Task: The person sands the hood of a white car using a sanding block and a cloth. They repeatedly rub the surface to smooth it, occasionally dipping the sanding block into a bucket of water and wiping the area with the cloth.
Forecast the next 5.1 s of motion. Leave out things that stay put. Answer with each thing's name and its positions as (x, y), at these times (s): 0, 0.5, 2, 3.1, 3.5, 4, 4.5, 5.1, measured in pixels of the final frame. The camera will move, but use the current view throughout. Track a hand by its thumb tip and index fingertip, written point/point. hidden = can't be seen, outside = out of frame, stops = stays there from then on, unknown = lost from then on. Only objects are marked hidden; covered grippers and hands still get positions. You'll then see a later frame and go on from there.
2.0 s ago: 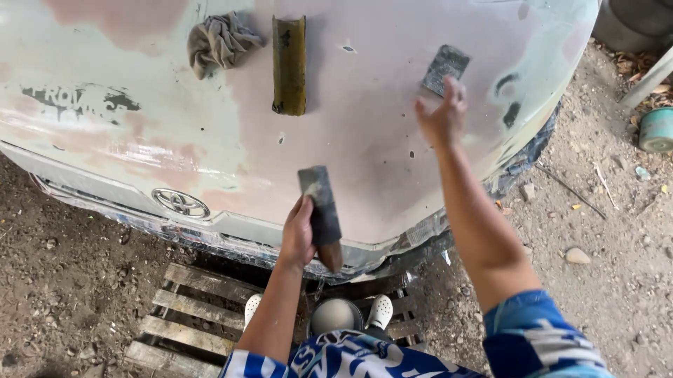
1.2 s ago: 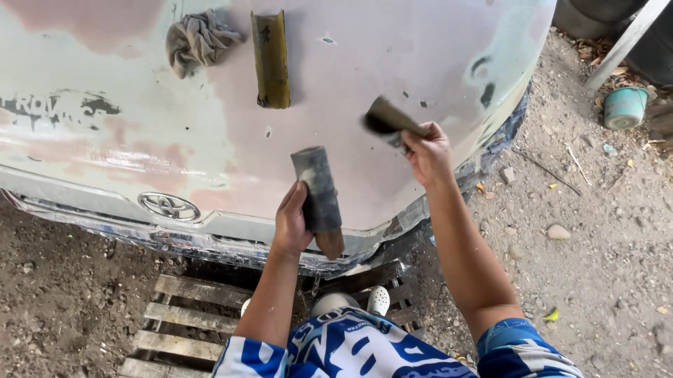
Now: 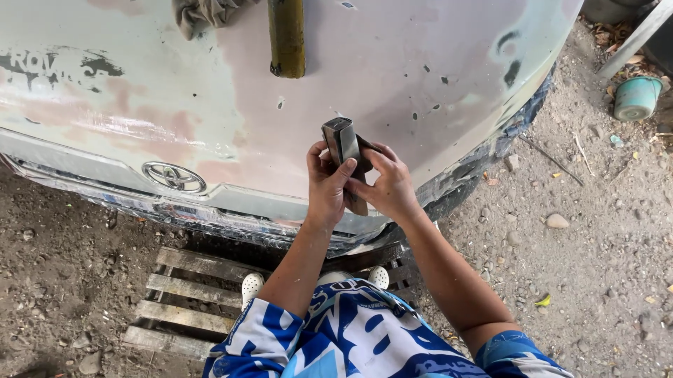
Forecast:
wooden sanding block wrapped in sandpaper: (343, 158) (346, 164) (312, 175) (325, 190) (320, 179) (332, 183) (343, 193) (336, 181)
gray sandpaper sheet: (363, 160) (367, 160) (338, 177) (331, 178) (364, 182) (342, 179) (343, 168) (334, 170)
left hand: (351, 162)/(330, 143) (352, 164)/(330, 147) (296, 155)/(316, 151) (310, 165)/(335, 163) (309, 162)/(321, 150) (318, 166)/(334, 151) (303, 155)/(343, 153) (328, 171)/(335, 152)
right hand: (348, 181)/(358, 152) (349, 185)/(353, 154) (387, 196)/(362, 197) (341, 186)/(349, 133) (377, 168)/(377, 159) (348, 165)/(356, 160) (357, 150)/(363, 142) (334, 176)/(346, 147)

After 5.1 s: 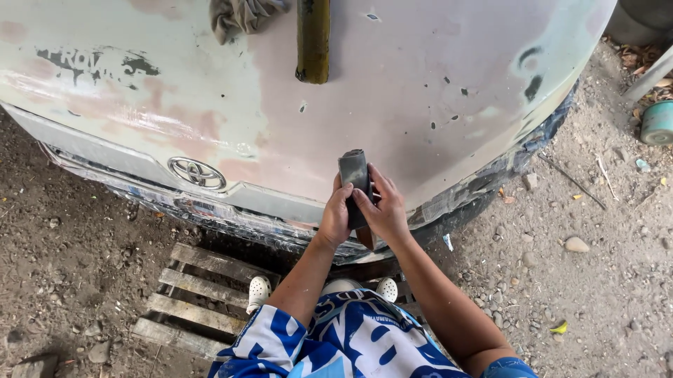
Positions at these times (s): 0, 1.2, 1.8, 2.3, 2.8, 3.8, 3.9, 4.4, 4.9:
wooden sanding block wrapped in sandpaper: (356, 195) (347, 198) (344, 212) (332, 201) (326, 213) (326, 88) (300, 75) (247, 49) (178, 36)
gray sandpaper sheet: (355, 185) (344, 186) (342, 202) (330, 191) (323, 203) (325, 78) (296, 68) (242, 43) (174, 31)
crumpled gray cloth: (244, 15) (244, 15) (244, 15) (244, 15) (244, 15) outside outside outside outside
left hand: (349, 185)/(358, 166) (333, 180)/(340, 164) (331, 196)/(337, 182) (318, 185)/(324, 175) (311, 195)/(318, 186) (335, 93)/(307, 75) (309, 79)/(280, 62) (256, 56)/(228, 47) (207, 42)/(172, 36)
right hand: (355, 190)/(369, 163) (513, 39)/(493, 18) (527, 59)/(518, 35) (556, 95)/(552, 74) unknown

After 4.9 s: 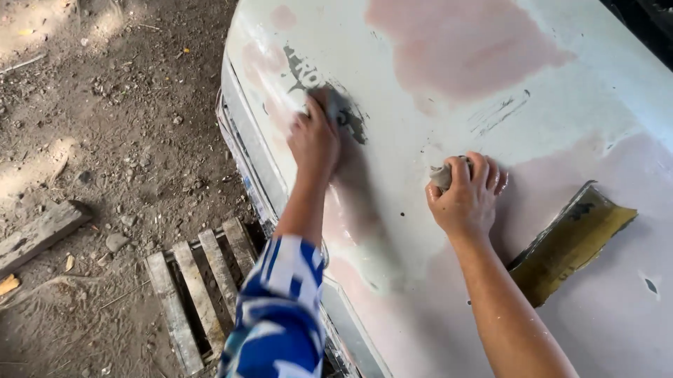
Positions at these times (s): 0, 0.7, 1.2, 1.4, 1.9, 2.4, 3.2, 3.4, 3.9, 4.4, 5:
wooden sanding block wrapped in sandpaper: (325, 113) (387, 177) (362, 193) (329, 139) (355, 206) (358, 256) (311, 196) (340, 245) (344, 230) (326, 178) (379, 224)
gray sandpaper sheet: (325, 107) (389, 171) (363, 186) (329, 134) (355, 199) (358, 249) (307, 186) (338, 235) (343, 223) (326, 171) (379, 217)
crumpled gray cloth: (452, 174) (449, 171) (446, 171) (441, 165) (441, 172) (440, 173) (438, 169) stops
left hand: (345, 133)/(320, 109) (376, 178)/(367, 144) (363, 206)/(350, 172) (343, 166)/(318, 141) (355, 217)/(335, 188) (362, 249)/(330, 229) (320, 200)/(289, 192) (341, 235)/(305, 220) (354, 237)/(326, 212) (341, 199)/(315, 174) (377, 229)/(359, 198)

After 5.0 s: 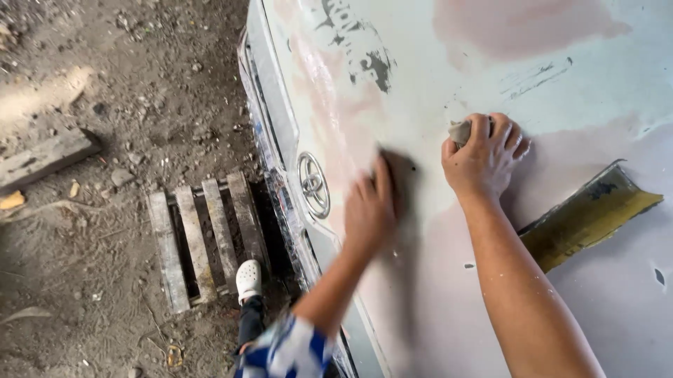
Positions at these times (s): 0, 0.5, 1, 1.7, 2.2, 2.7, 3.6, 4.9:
wooden sanding block wrapped in sandpaper: (388, 184) (399, 206) (395, 198) (296, 145) (302, 156) (313, 193) (334, 171) (359, 122)
gray sandpaper sheet: (389, 176) (404, 198) (398, 192) (290, 130) (297, 143) (309, 177) (333, 162) (361, 112)
crumpled gray cloth: (466, 131) (464, 129) (457, 129) (442, 149) (441, 155) (440, 151) (440, 153) (440, 144)
left hand: (385, 189)/(373, 153) (389, 210)/(380, 173) (377, 205)/(372, 166) (304, 136)/(274, 133) (304, 144)/(271, 133) (315, 177)/(278, 162) (327, 174)/(304, 139) (351, 124)/(341, 85)
right hand: (457, 141)/(472, 124) (453, 140)/(469, 120) (447, 141)/(461, 122) (436, 150)/(447, 135) (431, 155)/(440, 143) (433, 154)/(443, 142) (434, 156)/(444, 143) (429, 154)/(441, 133)

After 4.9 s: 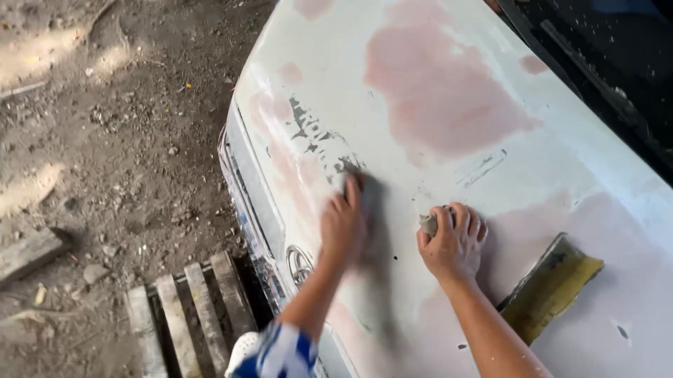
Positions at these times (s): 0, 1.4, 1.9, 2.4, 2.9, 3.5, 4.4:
wooden sanding block wrapped in sandpaper: (359, 202) (373, 208) (362, 215) (355, 223) (351, 211) (320, 158) (269, 188)
gray sandpaper sheet: (360, 193) (376, 199) (364, 207) (356, 214) (352, 203) (318, 148) (258, 170)
left hand: (352, 204)/(340, 172) (374, 212)/(363, 179) (355, 212)/(347, 180) (352, 226)/(337, 191) (345, 220)/(341, 182) (330, 166)/(311, 139) (275, 179)/(243, 176)

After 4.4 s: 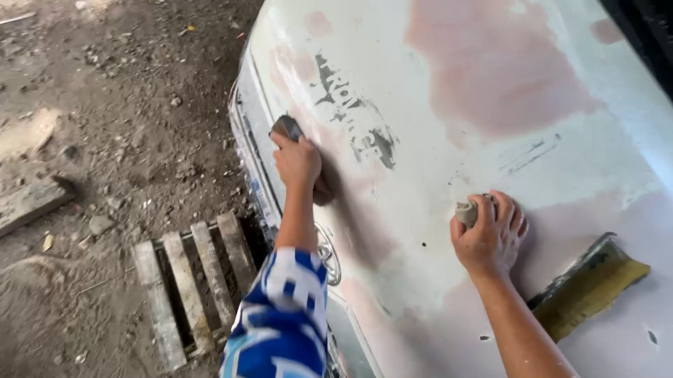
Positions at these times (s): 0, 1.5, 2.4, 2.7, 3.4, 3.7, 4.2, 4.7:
wooden sanding block wrapped in sandpaper: (301, 155) (343, 203) (361, 159) (327, 107) (388, 157) (389, 148) (388, 156) (358, 137)
gray sandpaper sheet: (290, 134) (342, 191) (361, 150) (325, 92) (391, 148) (390, 138) (402, 163) (384, 132)
crumpled gray cloth: (471, 212) (484, 220) (482, 218) (485, 216) (486, 217) (489, 217) (473, 229) (454, 239)
left hand: (308, 146)/(273, 140) (347, 197)/(311, 172) (359, 164)/(344, 132) (342, 120)/(324, 90) (388, 165)/(384, 131) (387, 157)/(378, 122) (390, 211)/(382, 175) (440, 271)/(468, 236)
right hand: (465, 219)/(474, 204) (475, 219)/(482, 207) (477, 219)/(486, 204) (480, 220)/(489, 206) (477, 217)/(489, 203) (481, 221)/(492, 208) (465, 230)/(478, 215) (446, 234)/(461, 224)

